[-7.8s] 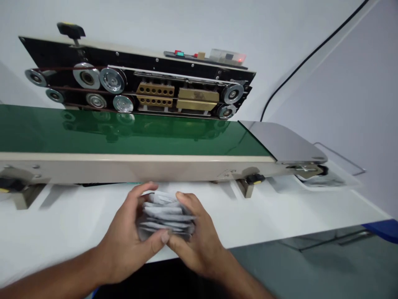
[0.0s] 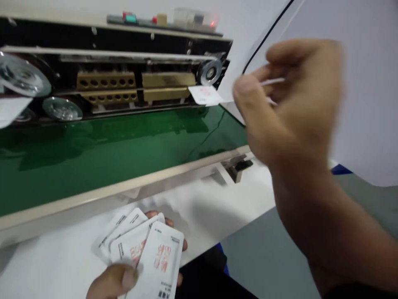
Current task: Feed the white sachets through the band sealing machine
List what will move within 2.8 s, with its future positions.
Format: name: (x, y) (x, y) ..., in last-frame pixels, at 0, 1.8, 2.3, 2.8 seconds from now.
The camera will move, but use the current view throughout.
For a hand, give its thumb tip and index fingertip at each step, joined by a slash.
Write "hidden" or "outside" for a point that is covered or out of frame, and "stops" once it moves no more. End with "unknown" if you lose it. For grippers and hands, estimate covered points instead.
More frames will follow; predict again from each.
white sachet with red print: (160, 262) (267, 103) (227, 95) (195, 100)
right hand: (232, 94)/(250, 79) (263, 101)/(262, 100) (226, 90)/(225, 88) (155, 268)/(159, 208)

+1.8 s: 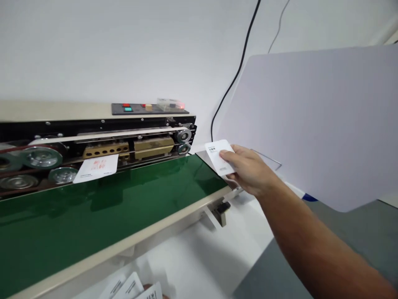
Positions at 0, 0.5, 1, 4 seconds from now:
white sachet with red print: (221, 157) (196, 148) (169, 162) (169, 162)
white sachet with red print: hidden hidden outside (185, 147)
right hand: (218, 155)/(217, 154) (194, 145)/(193, 143) outside/(141, 268) (183, 145)/(192, 134)

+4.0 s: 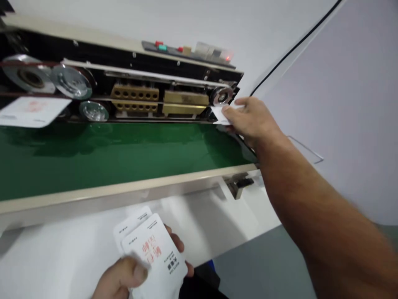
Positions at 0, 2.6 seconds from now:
stack of white sachets: (148, 256) (161, 271)
white sachet with red print: (222, 115) (93, 108)
white sachet with red print: (157, 253) (219, 114)
left hand: (142, 263)/(162, 229) (159, 278)/(178, 244)
right hand: (222, 110)/(236, 99) (224, 117)/(230, 112)

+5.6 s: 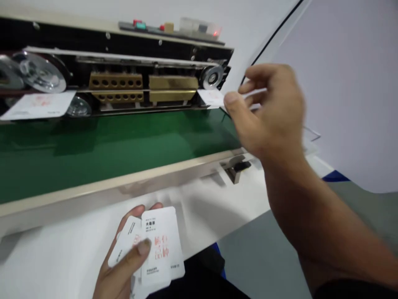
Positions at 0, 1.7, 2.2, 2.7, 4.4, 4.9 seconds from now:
white sachet with red print: hidden (229, 200) (241, 95) (211, 97) stops
white sachet with red print: hidden hidden hidden (152, 245) (232, 154) (233, 98)
right hand: (222, 105)/(236, 86) (230, 178)/(224, 187) (245, 97)/(242, 89) (217, 103)/(229, 83) (240, 153)/(240, 138) (239, 98)/(240, 89)

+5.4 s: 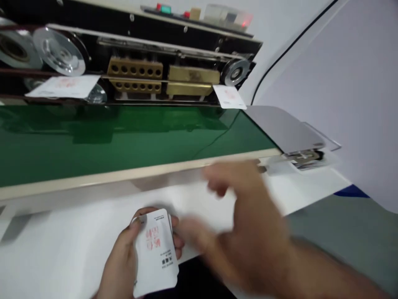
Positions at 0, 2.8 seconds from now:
white sachet with red print: (155, 248) (236, 94)
left hand: (142, 212)/(159, 214) (148, 218)/(155, 215)

